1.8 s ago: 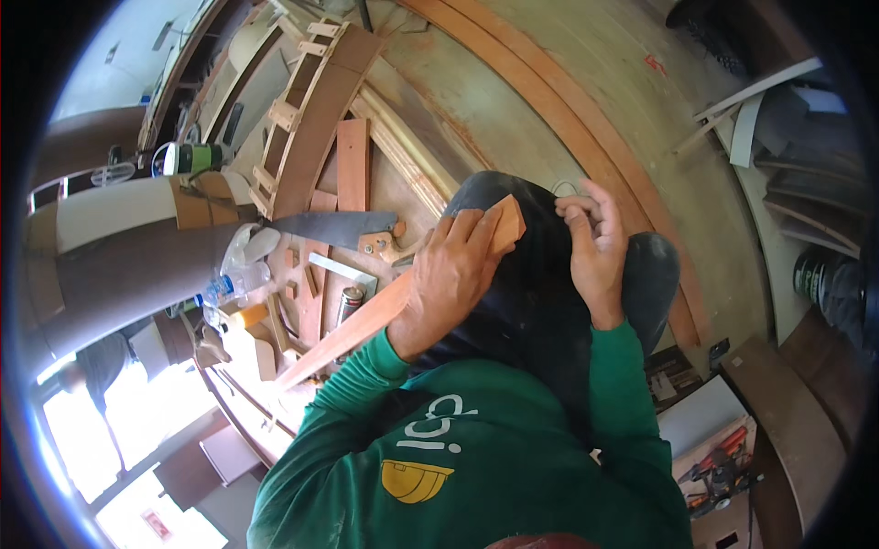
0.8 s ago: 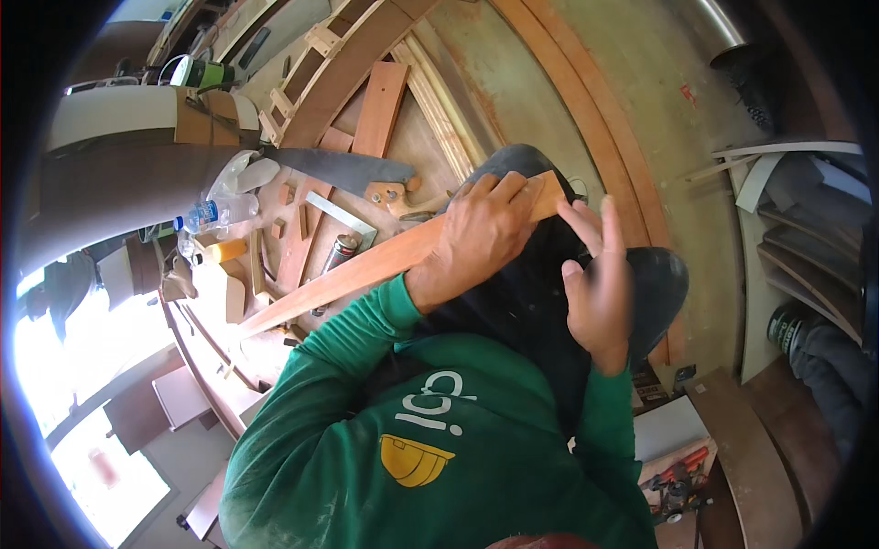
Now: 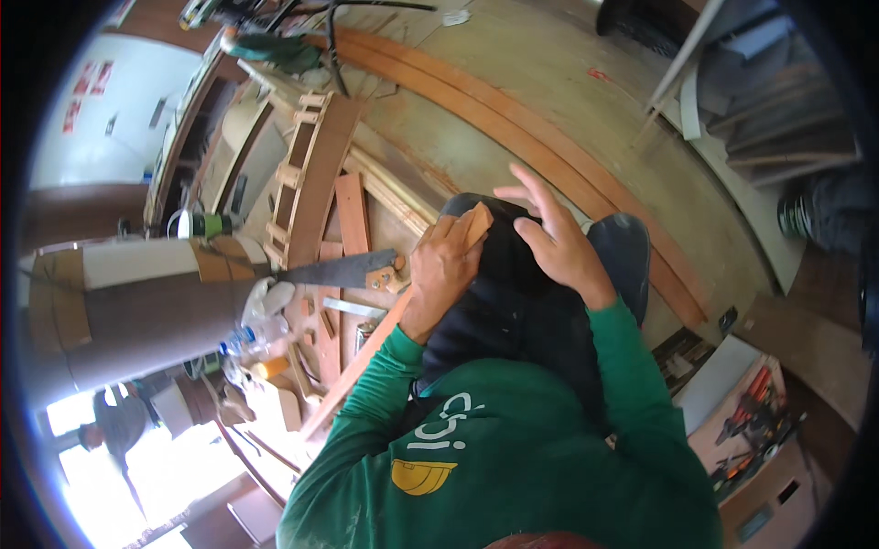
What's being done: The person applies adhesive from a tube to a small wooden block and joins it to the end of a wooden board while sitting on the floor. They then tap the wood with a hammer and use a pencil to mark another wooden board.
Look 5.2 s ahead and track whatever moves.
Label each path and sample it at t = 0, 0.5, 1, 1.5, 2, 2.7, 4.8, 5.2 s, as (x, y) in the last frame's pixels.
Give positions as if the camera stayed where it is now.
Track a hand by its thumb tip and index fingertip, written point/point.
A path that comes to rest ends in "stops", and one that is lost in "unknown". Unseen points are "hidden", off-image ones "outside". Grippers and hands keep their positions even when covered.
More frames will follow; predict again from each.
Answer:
long reddish wooden board: (378, 340) (467, 225) (461, 225) (457, 225) (456, 225) (454, 224) (304, 226) (310, 153)
left hand: (483, 236)/(477, 211) (474, 233)/(468, 211) (471, 235)/(466, 211) (467, 235)/(463, 213) (466, 235)/(460, 215) (462, 233)/(456, 222) (322, 177)/(329, 204) (321, 169)/(341, 208)
right hand: (524, 225)/(514, 168) (502, 220)/(476, 179) (496, 216)/(473, 172) (502, 218)/(479, 179) (498, 218)/(487, 169) (495, 231)/(483, 183) (601, 120)/(598, 114) unknown

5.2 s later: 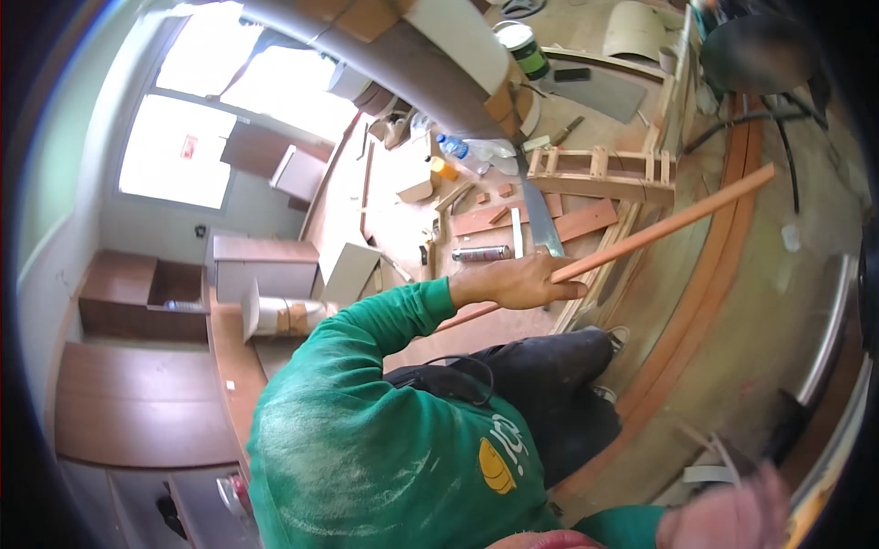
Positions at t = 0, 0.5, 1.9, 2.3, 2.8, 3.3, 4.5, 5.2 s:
long reddish wooden board: (604, 255) (520, 281) (385, 405) (403, 364) (541, 161) hidden hidden hidden
black pencil with yellow end: hidden hidden hidden (534, 318) (695, 359) hidden hidden hidden
left hand: (587, 290)/(575, 279) (638, 265)/(618, 182) (456, 413)/(445, 408) (465, 395)/(454, 380) (598, 297)/(573, 257) unknown

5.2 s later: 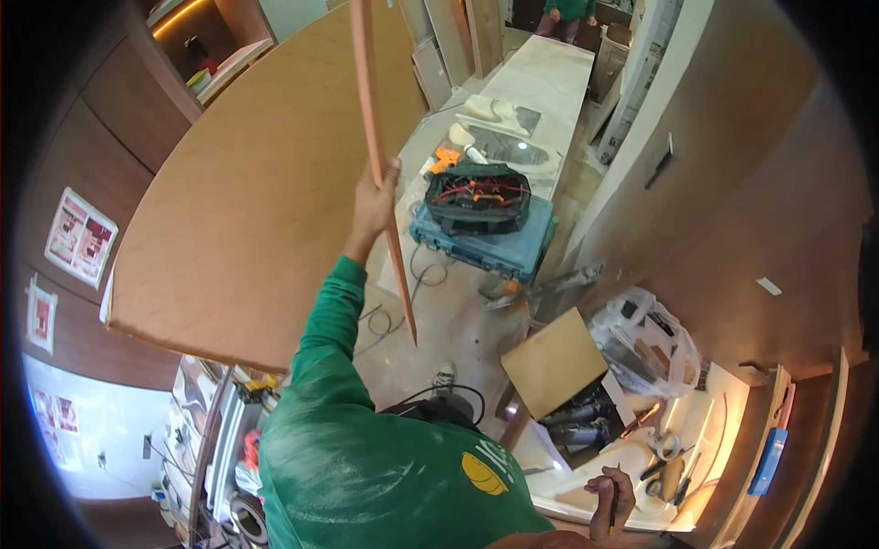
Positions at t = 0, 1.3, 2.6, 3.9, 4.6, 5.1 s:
long reddish wooden board: (378, 165) (412, 176) (428, 160) (439, 152) (444, 173) (443, 127)
black pencil with yellow end: (614, 497) (403, 264) (421, 235) (415, 224) (441, 151) (520, 56)
left hand: (394, 161)/(390, 174) (414, 221)/(390, 192) (387, 288)/(389, 282) (404, 304)/(402, 280) (378, 310)/(379, 296) (368, 308)/(370, 313)
right hand: (605, 478)/(603, 472) (385, 264)/(399, 246) (399, 231)/(401, 219) (404, 209)/(412, 196) (414, 123)/(425, 127) (485, 33)/(495, 33)

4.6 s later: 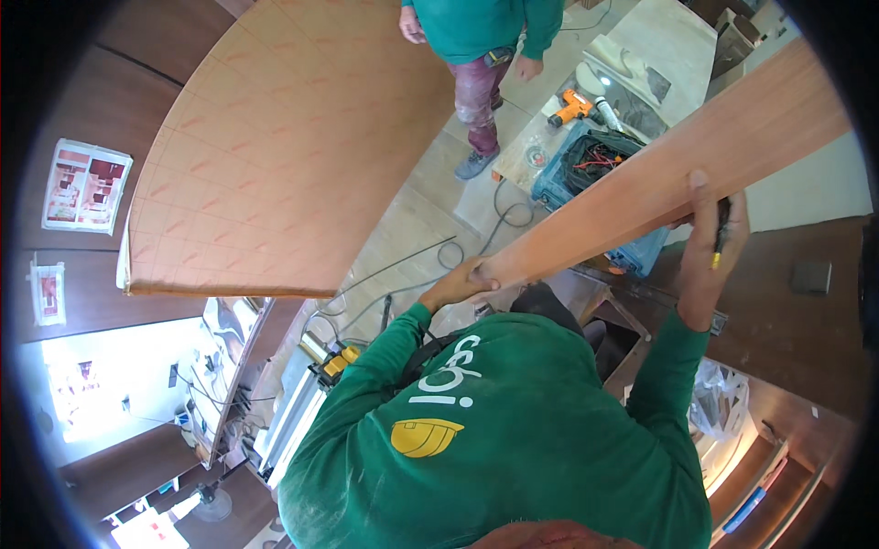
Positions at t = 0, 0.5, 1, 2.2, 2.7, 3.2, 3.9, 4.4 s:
long reddish wooden board: (652, 189) (675, 138) (708, 97) (740, 88) (739, 93) (705, 66) outside outside
black pencil with yellow end: (720, 233) (797, 146) (811, 128) (796, 123) (801, 135) (776, 97) outside outside
left hand: (498, 287)/(493, 261) (472, 267)/(467, 266) (452, 286)/(448, 282) (453, 265)/(455, 271) (445, 273)/(444, 269) (434, 274)/(435, 273) (392, 146)/(392, 149) (428, 112)/(429, 116)
right hand: (703, 170)/(699, 170) (774, 82)/(771, 79) (796, 74)/(794, 70) (790, 69)/(789, 67) (799, 81)/(796, 81) (765, 42)/(767, 47) outside unknown

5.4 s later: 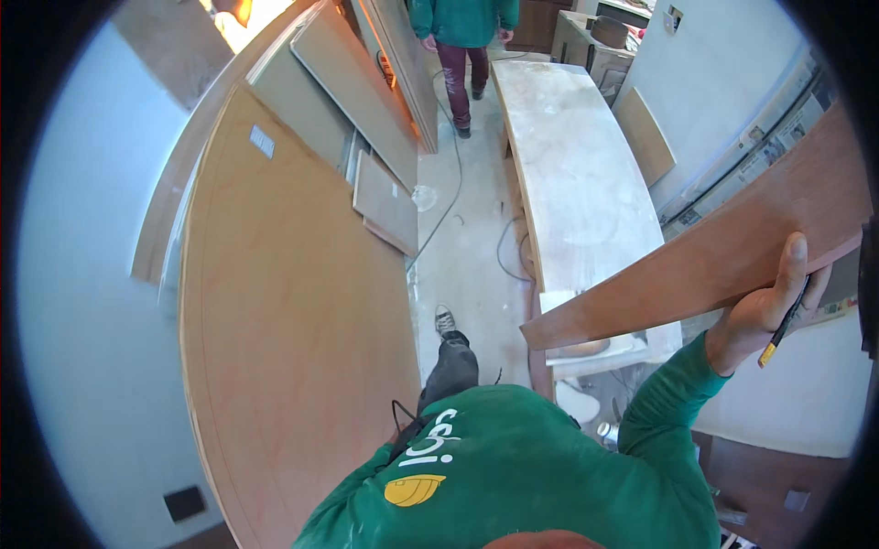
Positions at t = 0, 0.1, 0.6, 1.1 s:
long reddish wooden board: (721, 261) (695, 207) (606, 72) (578, 7)
black pencil with yellow end: (784, 324) (771, 267) (680, 70) (612, 4)
left hand: (415, 413)/(418, 416) (409, 394)/(412, 397) (386, 256)/(390, 260) (395, 220)/(394, 227)
right hand: (798, 235)/(811, 217) (770, 167)/(791, 160) (656, 13)/(693, 28) outside

